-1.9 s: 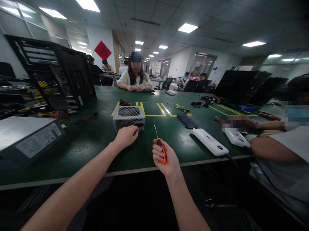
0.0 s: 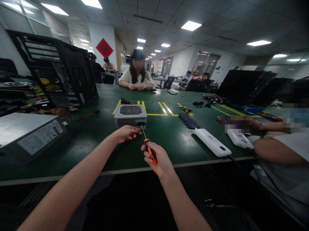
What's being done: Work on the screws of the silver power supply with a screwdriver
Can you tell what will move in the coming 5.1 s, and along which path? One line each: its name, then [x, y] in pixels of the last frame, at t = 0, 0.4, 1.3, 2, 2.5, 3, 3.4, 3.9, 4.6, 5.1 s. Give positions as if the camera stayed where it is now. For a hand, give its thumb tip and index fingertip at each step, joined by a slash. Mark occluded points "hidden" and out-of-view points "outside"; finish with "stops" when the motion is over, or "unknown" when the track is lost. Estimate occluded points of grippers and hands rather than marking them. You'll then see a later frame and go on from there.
orange and black screwdriver: [149, 148] [145, 144] [144, 143] [143, 143] [143, 143] [142, 140] [143, 141] [142, 142] stops
left hand: [139, 132]/[141, 131] [138, 130]/[141, 129] [138, 130]/[142, 129] [135, 126]/[137, 118] stops
right hand: [147, 143]/[149, 144] [144, 140]/[144, 140] [143, 139]/[142, 138] [143, 138]/[143, 138] [141, 138]/[144, 137] [142, 141]/[144, 137] [141, 144]/[143, 138] [142, 148]/[143, 138] [141, 148]/[139, 140] [140, 147]/[137, 142]

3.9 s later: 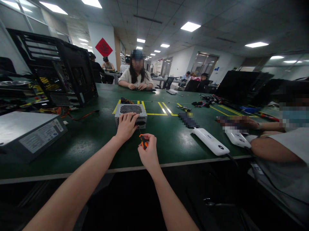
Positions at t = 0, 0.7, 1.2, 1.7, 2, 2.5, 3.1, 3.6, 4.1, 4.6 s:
right hand: [142, 147]/[143, 137] [142, 147]/[140, 139] [141, 146]/[138, 141] [140, 146]/[139, 139] [142, 143]/[140, 140] [142, 145]/[141, 138] [142, 146]/[141, 141] [142, 141]/[142, 140] [140, 145]/[136, 141] [140, 145]/[136, 140]

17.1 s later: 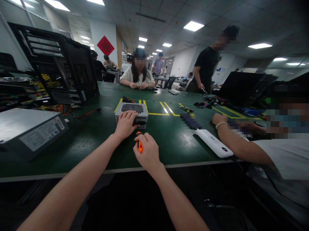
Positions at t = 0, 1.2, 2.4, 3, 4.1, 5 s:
orange and black screwdriver: [140, 141] [141, 140] [140, 141] [142, 141] [145, 142] [153, 140]
right hand: [136, 142]/[136, 141] [135, 141]/[137, 136] [136, 143]/[136, 140] [137, 141]/[138, 136] [142, 143]/[141, 138] [150, 141]/[148, 137]

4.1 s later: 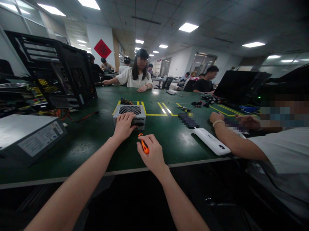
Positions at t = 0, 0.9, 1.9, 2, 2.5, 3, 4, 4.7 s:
orange and black screwdriver: [143, 142] [150, 141] [151, 140] [151, 140] [152, 140] [155, 137] [149, 136] [143, 142]
left hand: [135, 125]/[137, 116] [136, 125]/[136, 116] [135, 125]/[136, 124] [135, 125]/[136, 124] [135, 125]/[135, 125] [135, 126]/[135, 124] [139, 125]/[137, 117] [139, 125]/[138, 116]
right hand: [140, 144]/[138, 139] [148, 141]/[146, 137] [148, 139]/[150, 137] [149, 141]/[148, 140] [150, 142]/[149, 139] [154, 138]/[153, 136] [150, 142]/[147, 141] [146, 145]/[141, 144]

